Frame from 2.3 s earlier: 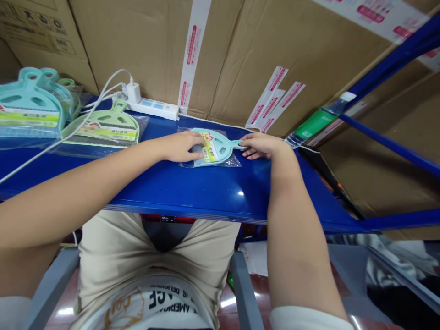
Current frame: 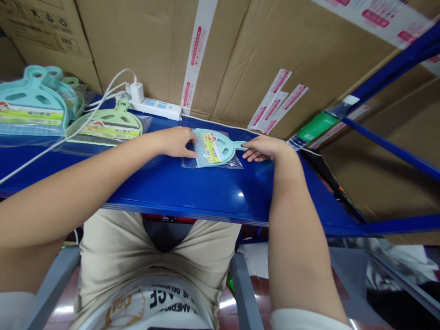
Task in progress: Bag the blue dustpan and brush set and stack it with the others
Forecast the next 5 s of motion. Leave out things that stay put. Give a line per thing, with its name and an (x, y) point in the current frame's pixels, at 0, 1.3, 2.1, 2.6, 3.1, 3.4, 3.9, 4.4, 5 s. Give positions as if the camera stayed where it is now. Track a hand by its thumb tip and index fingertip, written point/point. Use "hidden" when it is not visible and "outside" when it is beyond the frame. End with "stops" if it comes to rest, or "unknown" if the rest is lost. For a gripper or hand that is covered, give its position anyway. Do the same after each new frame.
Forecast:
bagged blue dustpan and brush set: (215, 148) (215, 146) (191, 137) (117, 130) (107, 131) (106, 131) (117, 134) stops
left hand: (197, 156)/(197, 147) (199, 158)/(196, 156) (95, 131)/(72, 115) (55, 127)/(52, 121) (102, 153)/(114, 153) (106, 150)/(110, 154) (185, 119)/(171, 80) (183, 120)/(171, 127) (165, 96)/(143, 65)
right hand: (240, 148)/(239, 152) (237, 142)/(234, 139) (214, 120)/(212, 116) (145, 103)/(140, 102) (130, 93)/(131, 94) (199, 125)/(191, 123) (230, 133)/(230, 127) (221, 135)/(232, 129) (217, 126)/(225, 129)

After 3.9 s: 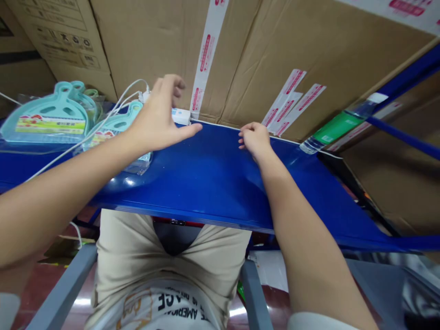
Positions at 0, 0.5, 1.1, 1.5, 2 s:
left hand: (195, 126)/(182, 89) (193, 126)/(181, 134) (176, 104)/(156, 75) (141, 109)/(130, 105) (142, 116)/(129, 107)
right hand: (239, 137)/(240, 131) (231, 139)/(242, 133) (226, 130)/(235, 133) (223, 135)/(230, 138) (222, 137)/(228, 140)

